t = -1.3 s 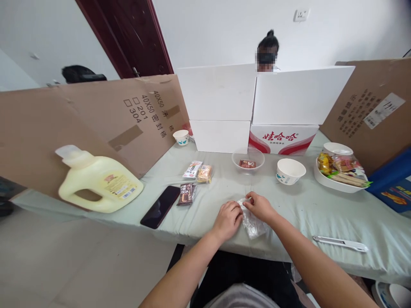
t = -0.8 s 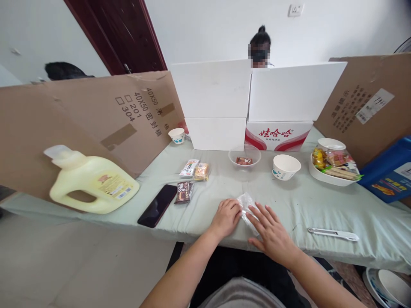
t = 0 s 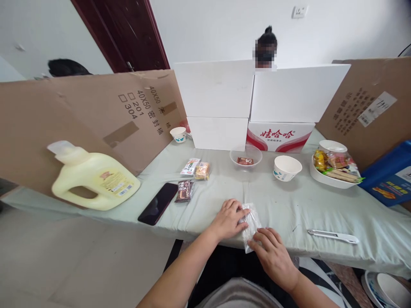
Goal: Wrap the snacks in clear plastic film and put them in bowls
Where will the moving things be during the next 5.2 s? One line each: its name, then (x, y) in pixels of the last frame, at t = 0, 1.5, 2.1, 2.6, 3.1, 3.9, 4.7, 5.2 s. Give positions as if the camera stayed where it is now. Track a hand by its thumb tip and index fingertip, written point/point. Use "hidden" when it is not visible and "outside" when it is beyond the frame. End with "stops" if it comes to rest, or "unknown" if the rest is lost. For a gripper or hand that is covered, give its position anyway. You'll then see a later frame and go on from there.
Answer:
snack wrapped in clear plastic film: (250, 224) (244, 214) (247, 224) (242, 216) (240, 216) (243, 220) hidden hidden
left hand: (248, 225)/(250, 211) (238, 207)/(243, 202) (245, 216)/(245, 204) (236, 213)/(244, 203) (239, 216)/(243, 207) (227, 211)/(236, 208) (232, 210)/(238, 208) (230, 202)/(232, 198)
right hand: (256, 248)/(247, 243) (251, 219)/(246, 220) (253, 244)/(246, 247) (246, 210)/(243, 210) (245, 210)/(244, 211) (250, 230)/(247, 232) (276, 158)/(278, 156) unknown

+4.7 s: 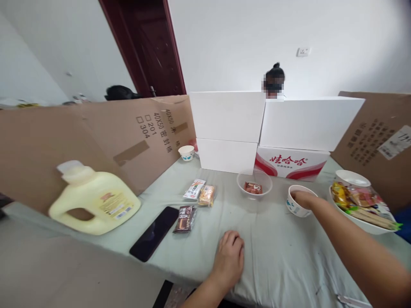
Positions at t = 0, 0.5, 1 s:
yellow-orange snack packet: (207, 195) (207, 195) (227, 199)
left hand: (238, 251)/(245, 248) (236, 240)/(239, 234) (226, 197)/(223, 193)

